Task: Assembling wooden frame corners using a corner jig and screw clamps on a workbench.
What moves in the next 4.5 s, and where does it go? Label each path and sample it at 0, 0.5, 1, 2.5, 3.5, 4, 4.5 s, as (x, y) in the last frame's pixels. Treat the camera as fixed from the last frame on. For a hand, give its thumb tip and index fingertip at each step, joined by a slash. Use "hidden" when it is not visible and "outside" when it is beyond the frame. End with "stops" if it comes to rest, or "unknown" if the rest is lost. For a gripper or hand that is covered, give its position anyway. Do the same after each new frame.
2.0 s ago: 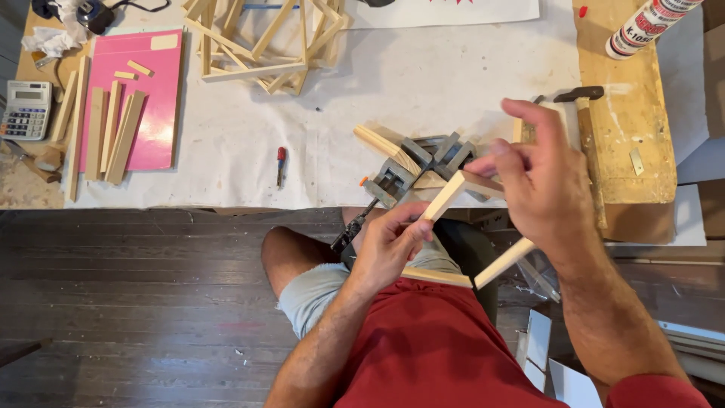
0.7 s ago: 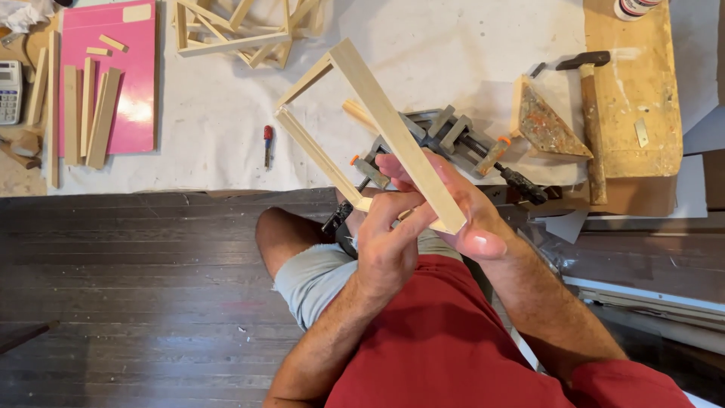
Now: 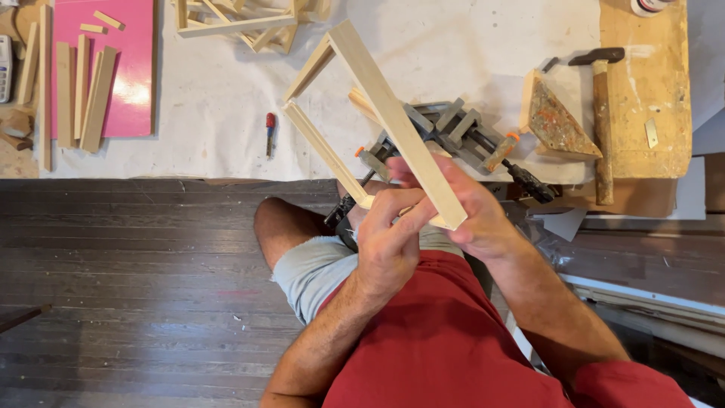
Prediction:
rectangular light wooden frame: (368, 127) (367, 128) (364, 145) (428, 149) (538, 226) (524, 307) (526, 192)
left hand: (409, 206)/(443, 198) (409, 205)/(437, 192) (414, 211)/(434, 190) (453, 227)/(462, 205) (423, 245)/(429, 272) (404, 376)/(437, 374) (502, 255)/(509, 249)
right hand: (460, 249)/(409, 154) (435, 290)/(490, 210) (425, 302)/(491, 222) (565, 248)/(617, 192) (582, 309)/(608, 262) unknown

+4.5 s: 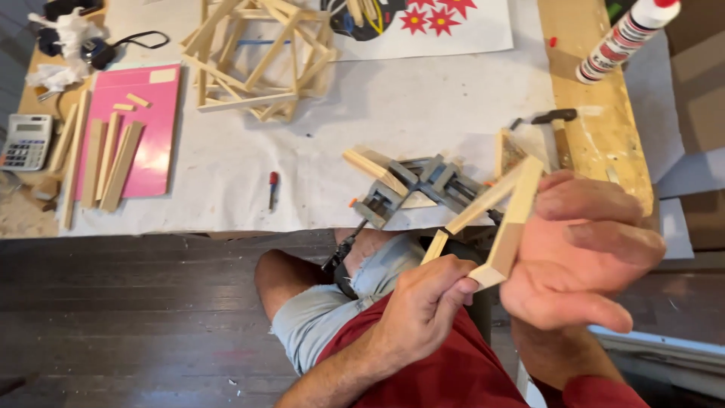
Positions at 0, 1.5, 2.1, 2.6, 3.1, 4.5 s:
rectangular light wooden frame: (485, 227) (459, 237) (321, 179) (181, 252) (335, 195) (381, 222)
left hand: (468, 282)/(478, 278) (489, 293)/(490, 283) (242, 226)/(246, 225) (194, 250)/(202, 228) (259, 228)/(273, 216) (311, 260)/(299, 232)
right hand: (623, 333)/(585, 236) (665, 316)/(531, 193) (596, 199)/(596, 199) (458, 221)/(460, 255) (402, 252)/(408, 209) (455, 216)/(455, 206)

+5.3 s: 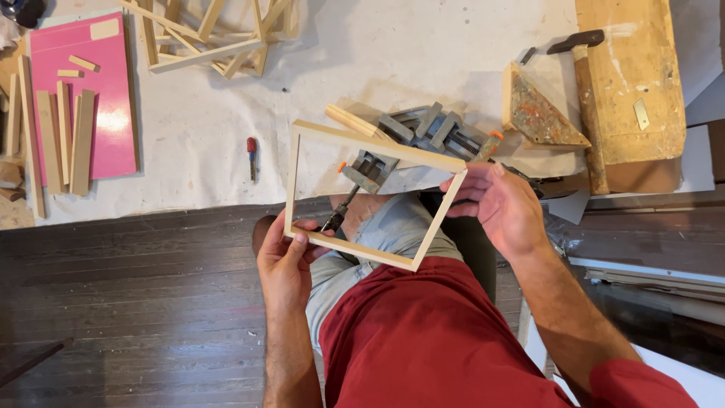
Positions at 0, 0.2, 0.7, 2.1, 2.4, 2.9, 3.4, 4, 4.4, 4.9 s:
rectangular light wooden frame: (372, 195) (370, 199) (380, 184) (381, 60) stops
paint-stained triangular wooden block: (537, 111) (537, 111) (537, 111) (537, 111) (537, 111) (531, 94) (520, 89) stops
short mitered wooden strip: (359, 124) (359, 124) (359, 124) (359, 124) (359, 124) (359, 124) (359, 124) (359, 124) (359, 124) (335, 108)
small flat metal blade: (641, 116) (641, 116) (641, 116) (641, 116) (641, 116) (641, 116) (641, 116) (639, 110) (633, 107) (448, 152)
left hand: (302, 235)/(288, 207) (302, 235)/(290, 206) (313, 227)/(301, 202) (340, 10)/outside (316, 78)/(316, 62) (298, 142)/(296, 129) (285, 163)/(281, 150) (304, 184)/(301, 171) (358, 169)/(362, 148) (373, 156)/(378, 135)
right hand: (499, 165)/(454, 171) (504, 175)/(454, 177) (491, 200)/(451, 176) (550, 149)/(574, 133) (534, 129)/(576, 110) (530, 121)/(570, 97) (562, 132)/(585, 95) (637, 119)/(651, 120) (641, 114)/(652, 112) (464, 158)/(459, 150)

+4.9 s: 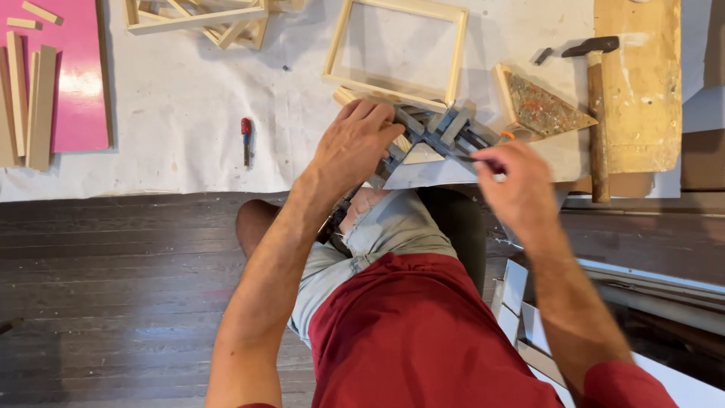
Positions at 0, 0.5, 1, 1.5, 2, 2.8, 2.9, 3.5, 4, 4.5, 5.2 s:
short mitered wooden strip: (349, 100) (338, 127) stops
small flat metal blade: (467, 158) (454, 154) (448, 144) (443, 141) (436, 147) (425, 156) (423, 157) (436, 141) (426, 165) stops
left hand: (386, 154)/(393, 133) (399, 164)/(400, 141) stops
right hand: (482, 165)/(478, 156) (449, 154)/(448, 148) (441, 146)/(446, 145) (438, 147)/(441, 151) (432, 155)/(434, 156) (432, 151)/(436, 154) (429, 160)/(435, 164) (439, 145)/(442, 149) (429, 168)/(435, 173) (443, 156)/(447, 159) (430, 165)/(434, 167)

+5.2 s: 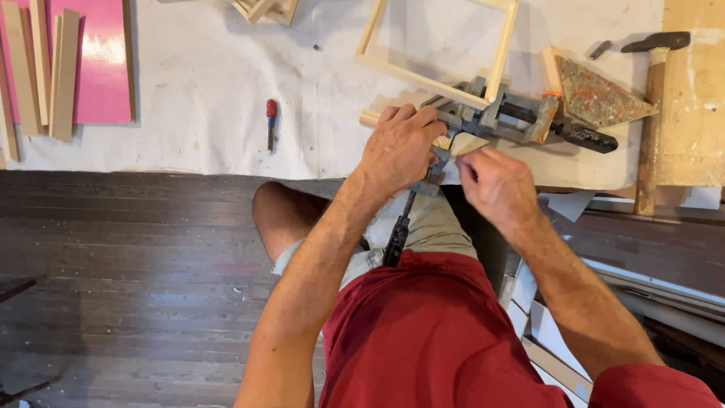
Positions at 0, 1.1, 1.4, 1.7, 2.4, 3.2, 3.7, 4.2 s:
short mitered wooden strip: (372, 118) (371, 118) (372, 119) (371, 118) (408, 129) (408, 129) (433, 135) (433, 134)
small flat metal blade: (458, 159) hidden hidden hidden (491, 189) (704, 145) (711, 144) (721, 141)
left hand: (434, 159)/(438, 134) (437, 159)/(436, 137) (437, 157)/(436, 136) (435, 156)/(438, 135) (501, 192)/(487, 182) (317, 103)/(334, 130) (372, 110)/(380, 114) (302, 95)/(313, 125)
right hand: (462, 163)/(467, 165) (463, 160)/(466, 162) (465, 157)/(469, 158) (466, 165)/(466, 166) (497, 192)/(484, 182) (723, 150)/(717, 139) (719, 119)/(685, 138) (723, 109)/(686, 111)

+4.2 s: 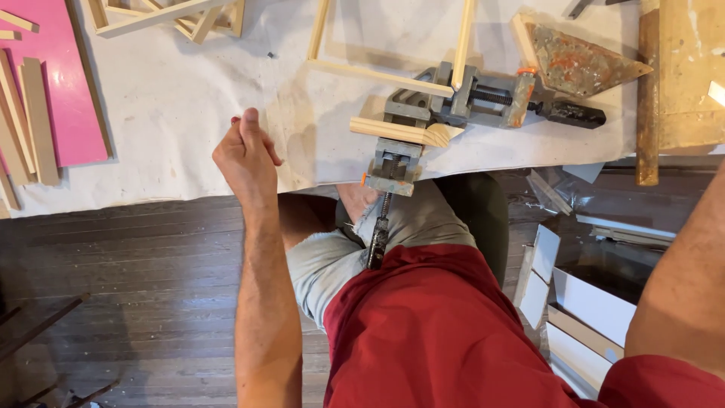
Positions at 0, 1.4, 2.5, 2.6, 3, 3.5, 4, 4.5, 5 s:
rectangular light wooden frame: (394, 29) (441, 19) (389, 53) (390, 54) (392, 57) (392, 55) (391, 53) (391, 57) (393, 59)
paint-stained triangular wooden block: (575, 61) (575, 61) (575, 52) (576, 54) (575, 54) (569, 22) (403, 84) (398, 87) (415, 79)
left hand: (255, 112)/(273, 140) (342, 45)/(390, 21) (333, 110)/(367, 100) (331, 113)/(368, 102) (311, 110)/(335, 91) (316, 113)/(329, 92) (316, 115)/(327, 99) (321, 118)/(329, 104) (312, 117)/(329, 101)
right hand: outside/(687, 64) (503, 56)/(505, 19) (613, 65)/(622, 13) (610, 82)/(627, 19) (577, 96)/(607, 13) (567, 76)/outside (440, 107)/(397, 37) (439, 99)/(394, 50) (490, 1)/outside

